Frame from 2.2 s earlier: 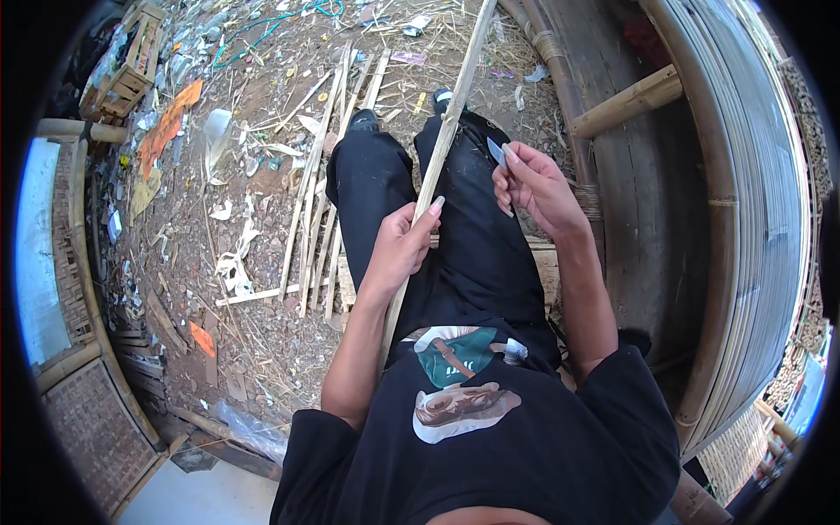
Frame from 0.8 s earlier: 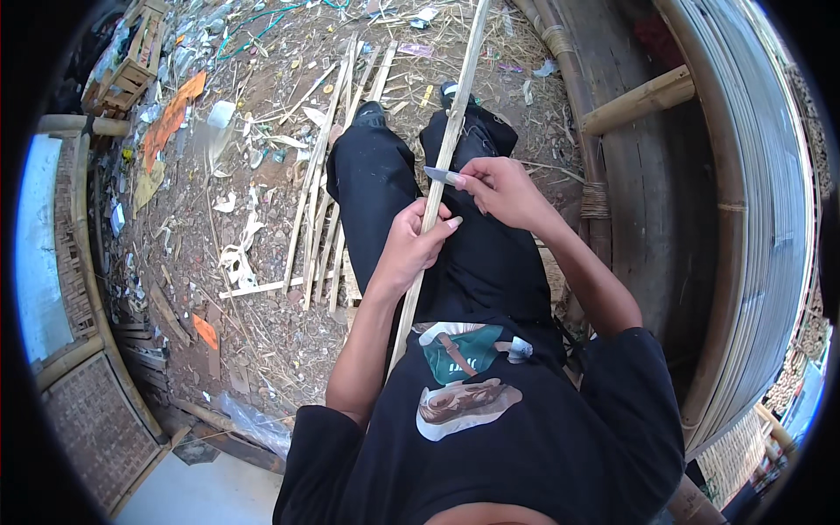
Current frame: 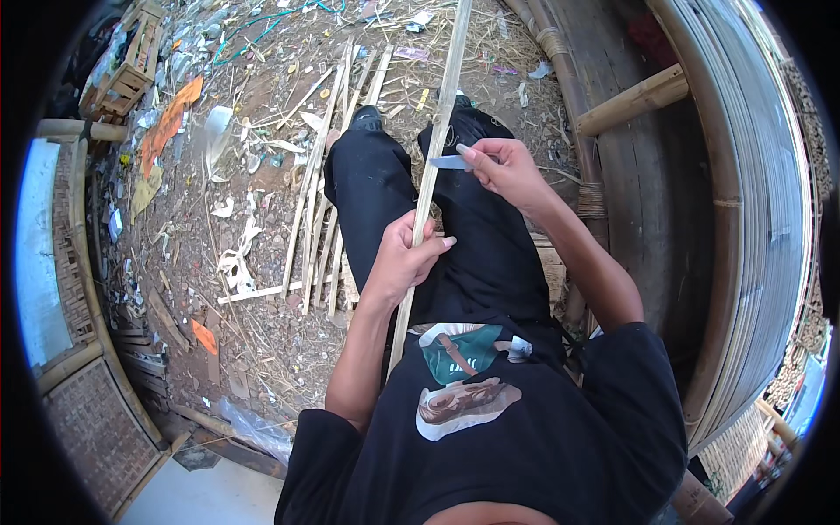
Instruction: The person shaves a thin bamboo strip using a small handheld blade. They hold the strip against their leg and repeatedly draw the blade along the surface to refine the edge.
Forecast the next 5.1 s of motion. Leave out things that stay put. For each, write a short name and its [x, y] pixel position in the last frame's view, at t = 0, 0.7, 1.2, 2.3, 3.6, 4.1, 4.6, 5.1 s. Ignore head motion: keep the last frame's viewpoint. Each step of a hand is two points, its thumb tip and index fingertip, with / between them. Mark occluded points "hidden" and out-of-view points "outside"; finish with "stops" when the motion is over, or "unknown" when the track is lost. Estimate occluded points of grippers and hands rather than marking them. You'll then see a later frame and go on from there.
long thin bamboo strip: [432, 171] [445, 175] [446, 178] [440, 178] [414, 220] [401, 234] [415, 230] [424, 215]
small steel knife: [455, 163] [466, 145] [454, 166] [449, 175] [447, 189] [453, 159] [437, 173] [421, 230]
left hand: [451, 235]/[430, 230] [459, 240]/[437, 236] [462, 249]/[439, 242] [458, 246]/[434, 235] [420, 212]/[419, 202] [405, 246]/[410, 235] [417, 253]/[415, 240] [428, 251]/[422, 233]
right hand: [459, 161]/[461, 179] [481, 153]/[485, 163] [475, 156]/[474, 154] [468, 161]/[474, 163] [449, 190]/[451, 189] [453, 153]/[450, 177] [442, 172]/[440, 184] [428, 221]/[439, 238]

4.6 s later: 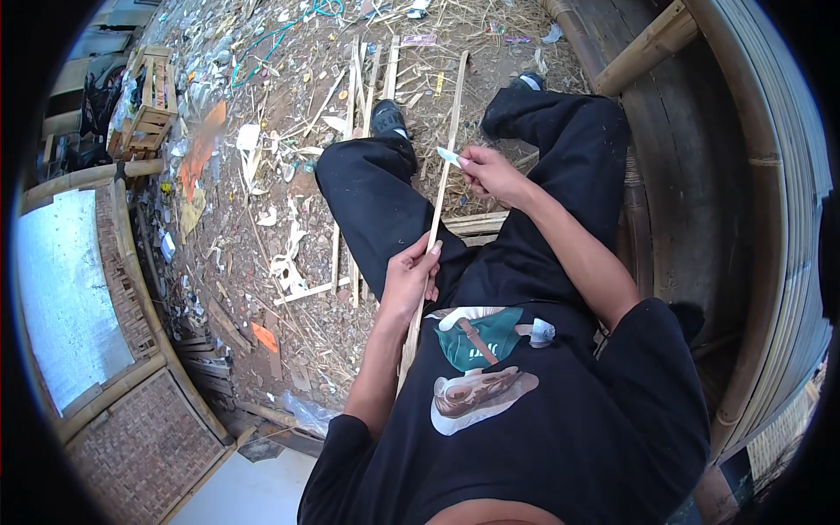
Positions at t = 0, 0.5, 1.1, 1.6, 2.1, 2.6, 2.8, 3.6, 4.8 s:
long thin bamboo strip: [436, 220] [444, 204] [447, 203] [448, 208] [448, 208] [448, 211] [447, 214] [444, 204] [438, 206]
small steel knife: [454, 159] [443, 219] [455, 185] [455, 183] [454, 184] [453, 192] [455, 190] [475, 131] [447, 178]
left hand: [438, 243]/[439, 229] [451, 240]/[446, 222] [454, 243]/[444, 222] [458, 246]/[442, 224] [459, 246]/[442, 223] [461, 248]/[443, 224] [458, 246]/[441, 224] [447, 232]/[447, 223] [440, 231]/[442, 209]
right hand: [459, 157]/[459, 169] [450, 209]/[463, 224] [457, 183]/[465, 196] [455, 180]/[462, 191] [454, 175]/[464, 189] [452, 183]/[464, 193] [456, 177]/[465, 186] [478, 125]/[484, 143] [475, 190]/[435, 168]

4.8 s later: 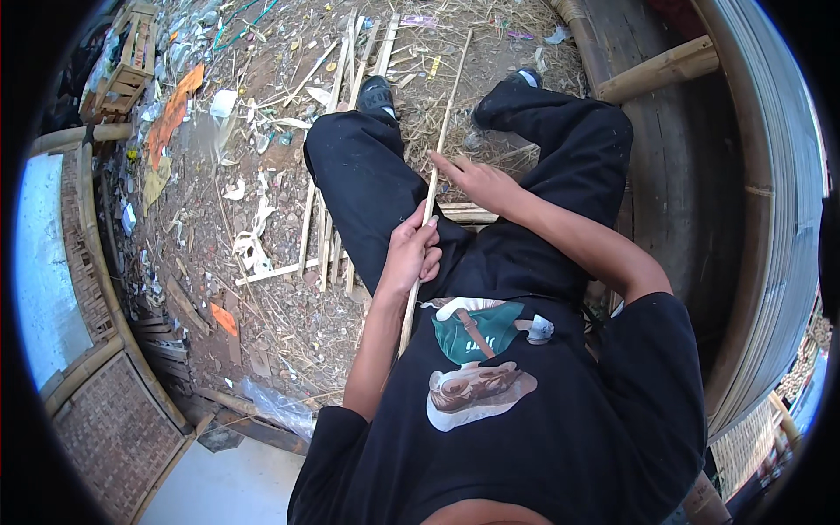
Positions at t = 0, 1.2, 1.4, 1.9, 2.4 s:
small steel knife: [441, 163] [423, 157] [412, 171] [432, 139] [440, 136]
left hand: [434, 217]/[435, 194] [424, 215]/[428, 191] [425, 216]/[427, 193] [426, 215]/[428, 193] [417, 213]/[426, 191]
right hand: [467, 178]/[430, 150] [451, 183]/[416, 144] [452, 186]/[415, 146] [457, 165]/[429, 123] [448, 129]/[445, 129]

